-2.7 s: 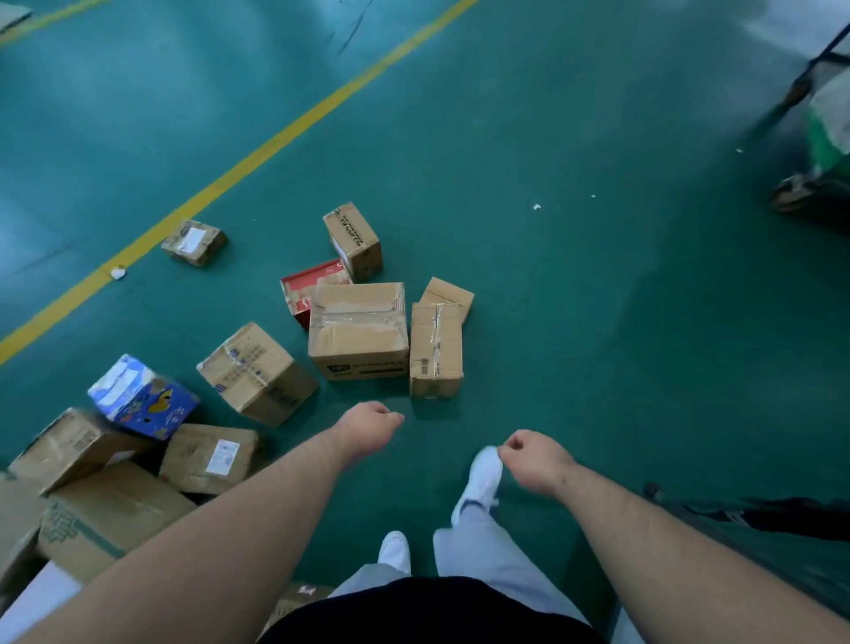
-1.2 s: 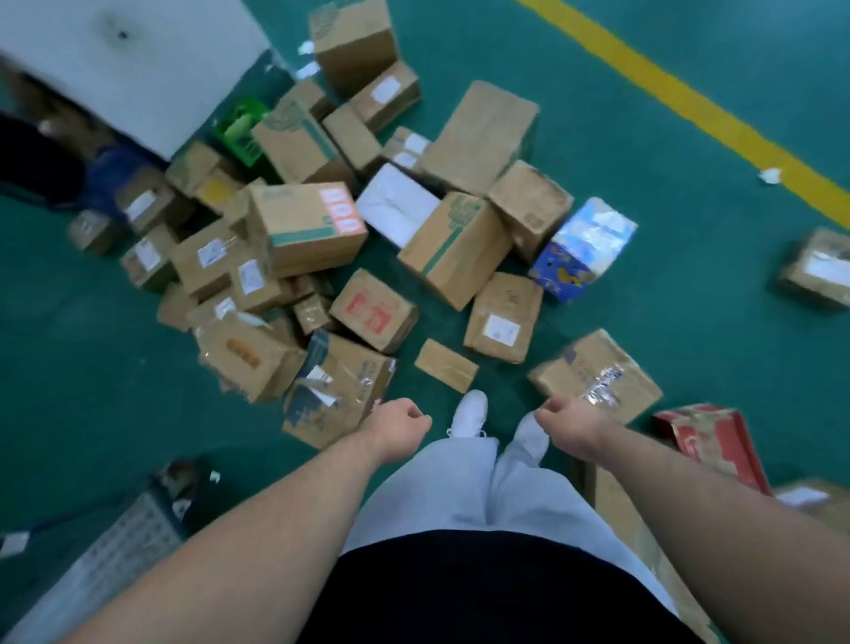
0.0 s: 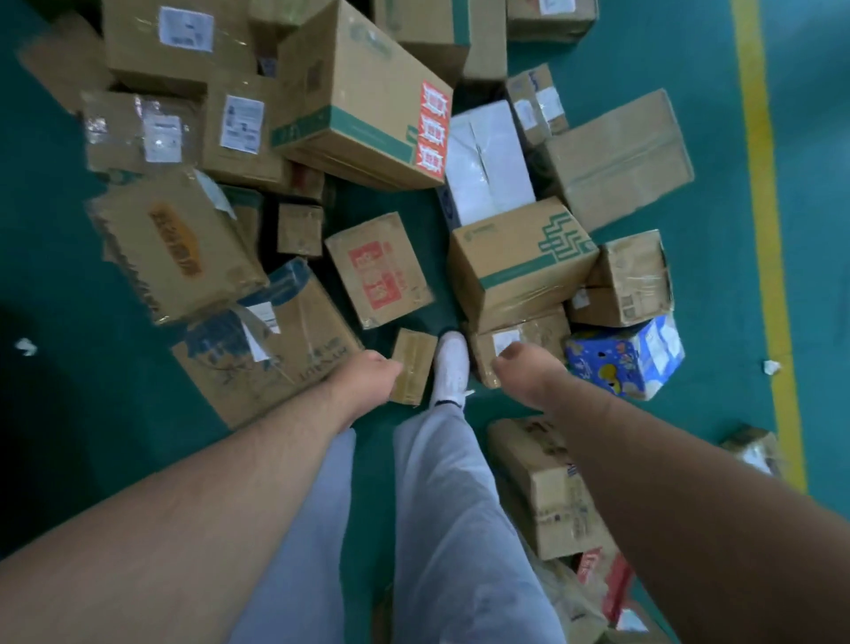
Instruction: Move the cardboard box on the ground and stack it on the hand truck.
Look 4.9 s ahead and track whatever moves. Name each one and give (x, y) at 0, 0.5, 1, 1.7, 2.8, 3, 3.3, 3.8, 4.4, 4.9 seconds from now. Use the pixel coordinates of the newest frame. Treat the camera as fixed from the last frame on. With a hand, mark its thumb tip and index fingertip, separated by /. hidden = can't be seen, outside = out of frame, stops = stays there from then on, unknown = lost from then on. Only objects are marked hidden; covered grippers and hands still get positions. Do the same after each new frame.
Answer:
brown China Post box with green stripe: (522, 262) (522, 258) (514, 273) (409, 421) outside outside outside outside outside outside
left hand: (397, 364)/(397, 379) (503, 279)/(496, 280) (486, 287)/(481, 293) (282, 578)/(304, 544) outside outside outside outside outside outside
right hand: (499, 361)/(498, 371) (577, 264)/(583, 259) (593, 262)/(591, 270) (528, 386)/(534, 392) outside outside outside outside outside outside

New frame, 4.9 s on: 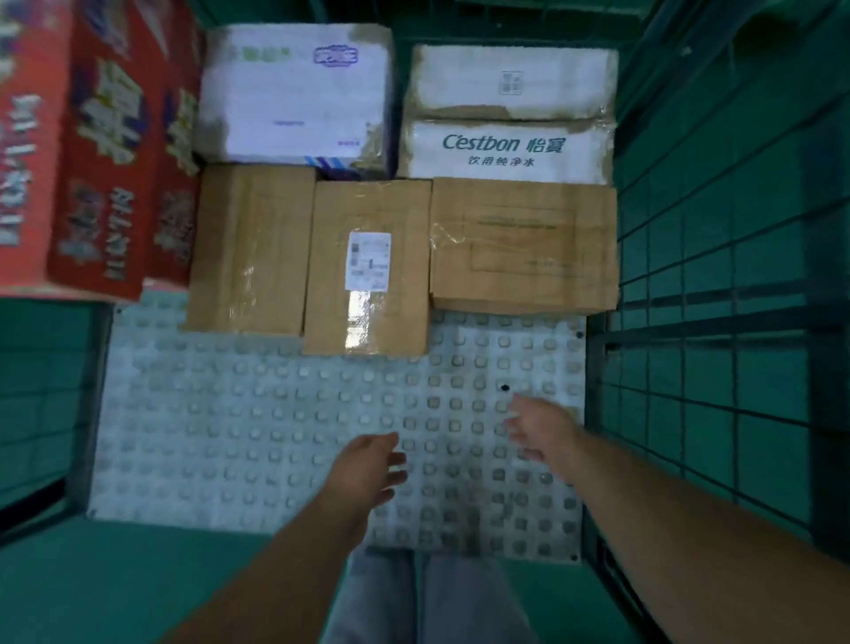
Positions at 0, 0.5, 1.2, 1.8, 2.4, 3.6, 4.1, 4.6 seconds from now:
left hand: (396, 440)/(400, 447) outside outside outside outside outside outside unknown
right hand: (512, 395)/(505, 415) outside outside outside outside outside outside unknown

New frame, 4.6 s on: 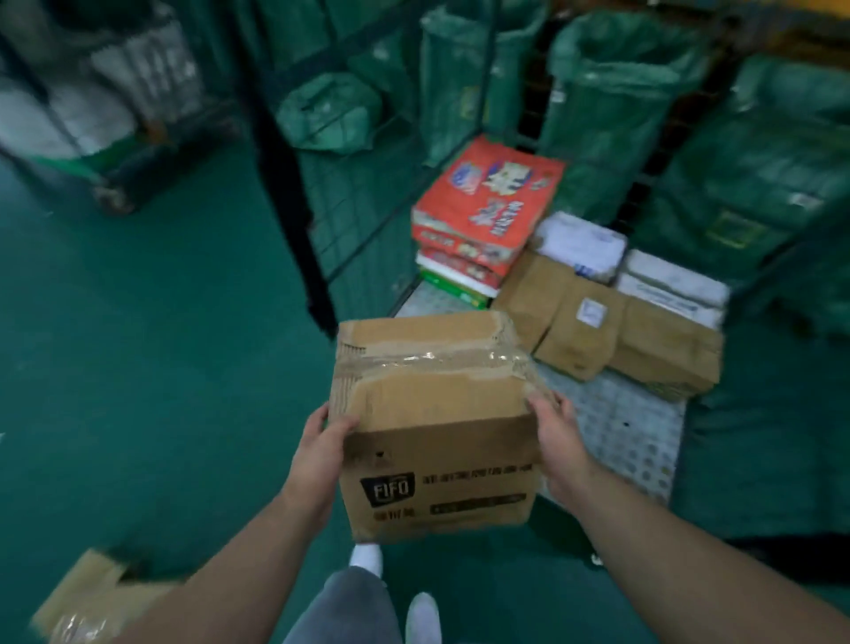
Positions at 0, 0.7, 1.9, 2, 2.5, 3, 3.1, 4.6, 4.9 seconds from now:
large taped brown FIFO box: (438, 422) (606, 286) (726, 223) (728, 220) (722, 228) (725, 238) (725, 245) (723, 238) (723, 238)
left hand: (351, 414)/(341, 401) (566, 240)/(545, 249) (674, 231)/(665, 218) (672, 232)/(665, 216) (664, 247)/(657, 236) (664, 259)/(653, 244) (666, 261)/(656, 246) (624, 303)/(625, 312) (581, 270)/(580, 281)
right hand: (531, 390)/(539, 392) (689, 287)/(680, 303) (776, 260)/(781, 259) (775, 264)/(781, 262) (764, 281)/(772, 277) (770, 293)/(780, 290) (767, 300)/(775, 299) (675, 322)/(666, 326) (620, 287)/(614, 292)

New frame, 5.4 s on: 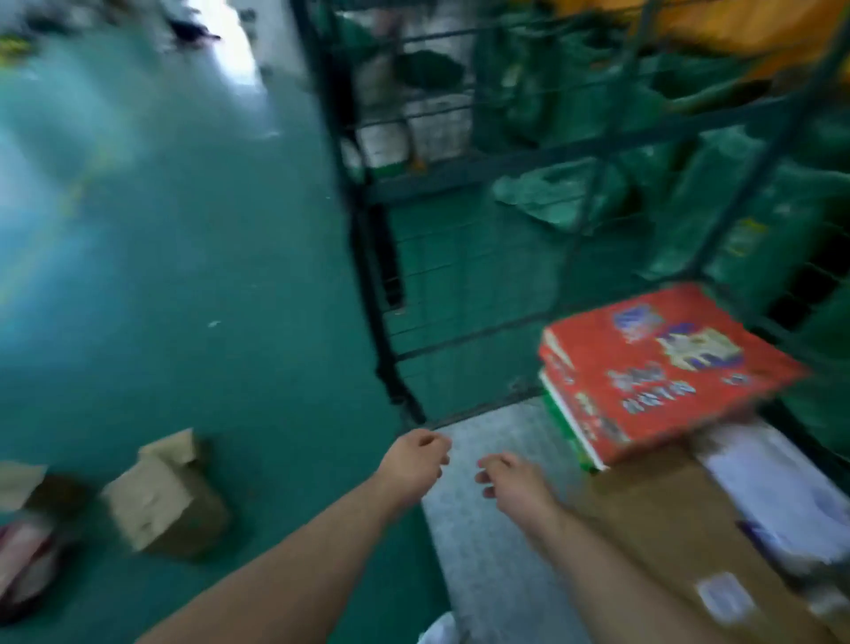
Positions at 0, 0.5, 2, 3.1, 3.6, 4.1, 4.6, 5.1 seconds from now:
brown box with blue-logo tape: hidden outside outside outside outside outside outside (417, 643)
left hand: (447, 443)/(450, 456) outside outside outside outside outside outside (388, 552)/(387, 553)
right hand: (486, 464)/(476, 473) (153, 597)/(154, 615) outside outside outside outside outside outside

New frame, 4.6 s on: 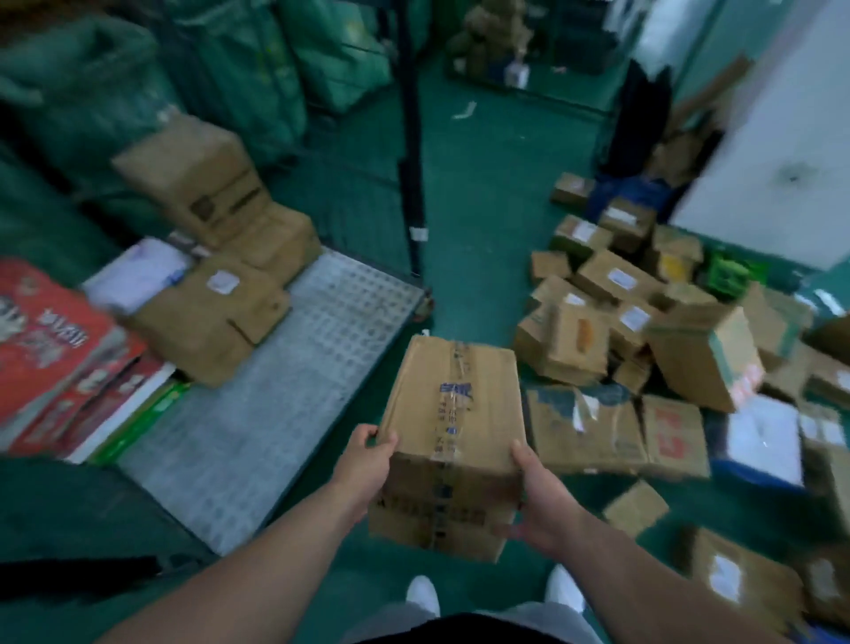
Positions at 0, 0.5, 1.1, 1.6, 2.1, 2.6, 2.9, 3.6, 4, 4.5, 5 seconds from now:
brown box with blue-logo tape: (449, 442) (313, 352) (179, 266) (158, 254) (143, 246) (116, 248) (124, 243) (124, 243) hidden hidden hidden
left hand: (395, 426)/(391, 436) (255, 369)/(261, 376) (121, 299)/(116, 290) (100, 270)/(97, 258) (54, 237)/(45, 235) (125, 263)/(119, 273) (135, 270)/(137, 274) (258, 286)/(257, 297) (367, 254)/(364, 261) (525, 278)/(518, 285) (557, 226)/(553, 230)
right hand: (515, 444)/(497, 448) (348, 317)/(344, 326) (210, 261)/(218, 261) (178, 246)/(173, 241) (135, 267)/(133, 261) (158, 219)/(166, 224) (151, 217)/(159, 220) (334, 276)/(330, 279) (441, 284)/(432, 287) (607, 363)/(597, 365) (592, 273)/(583, 279)

